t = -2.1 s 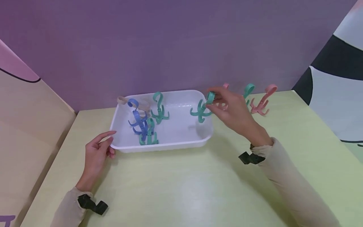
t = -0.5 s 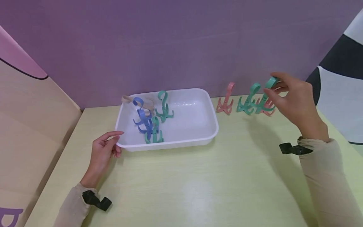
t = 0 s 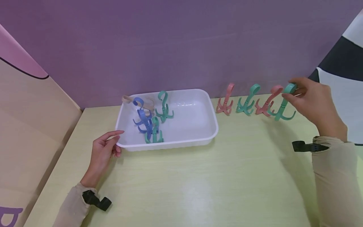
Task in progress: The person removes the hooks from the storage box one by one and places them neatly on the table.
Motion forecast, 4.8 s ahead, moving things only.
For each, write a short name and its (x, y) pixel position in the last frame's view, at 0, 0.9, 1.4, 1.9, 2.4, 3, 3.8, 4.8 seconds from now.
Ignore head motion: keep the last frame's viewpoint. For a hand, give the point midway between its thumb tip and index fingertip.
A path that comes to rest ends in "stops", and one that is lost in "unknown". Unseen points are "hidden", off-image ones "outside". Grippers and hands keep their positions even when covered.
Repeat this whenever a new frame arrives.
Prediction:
right hand: (288, 91) (297, 90) (299, 89) (298, 90) (303, 85) (290, 79) (238, 87) (181, 85)

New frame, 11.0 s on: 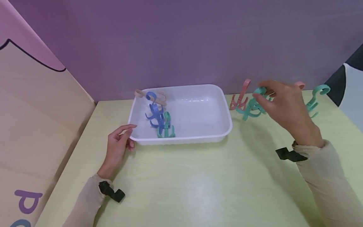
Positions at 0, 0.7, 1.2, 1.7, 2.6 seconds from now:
green plastic hook: (251, 106) (248, 112) stops

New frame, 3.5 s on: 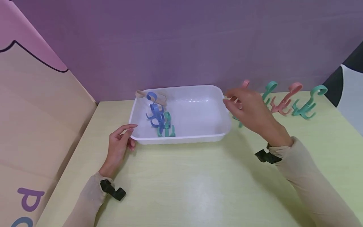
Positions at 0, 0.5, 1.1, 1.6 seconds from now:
right hand: (231, 100) (213, 100) (192, 102) (178, 104)

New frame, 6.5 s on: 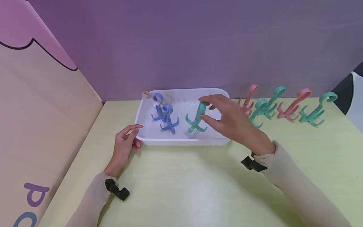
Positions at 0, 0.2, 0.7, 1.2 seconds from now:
green plastic hook: (197, 120) (204, 120) (225, 117) (245, 116)
right hand: (207, 110) (214, 110) (237, 108) (259, 107)

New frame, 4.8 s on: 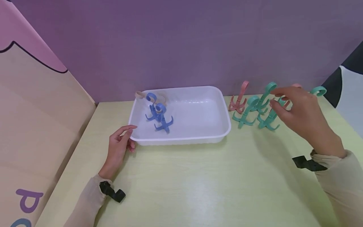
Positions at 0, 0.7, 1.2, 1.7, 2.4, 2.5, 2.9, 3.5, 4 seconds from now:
right hand: (274, 99) (241, 108) (222, 109) (207, 108) (181, 110) (178, 110) (166, 111) (169, 114) (171, 113)

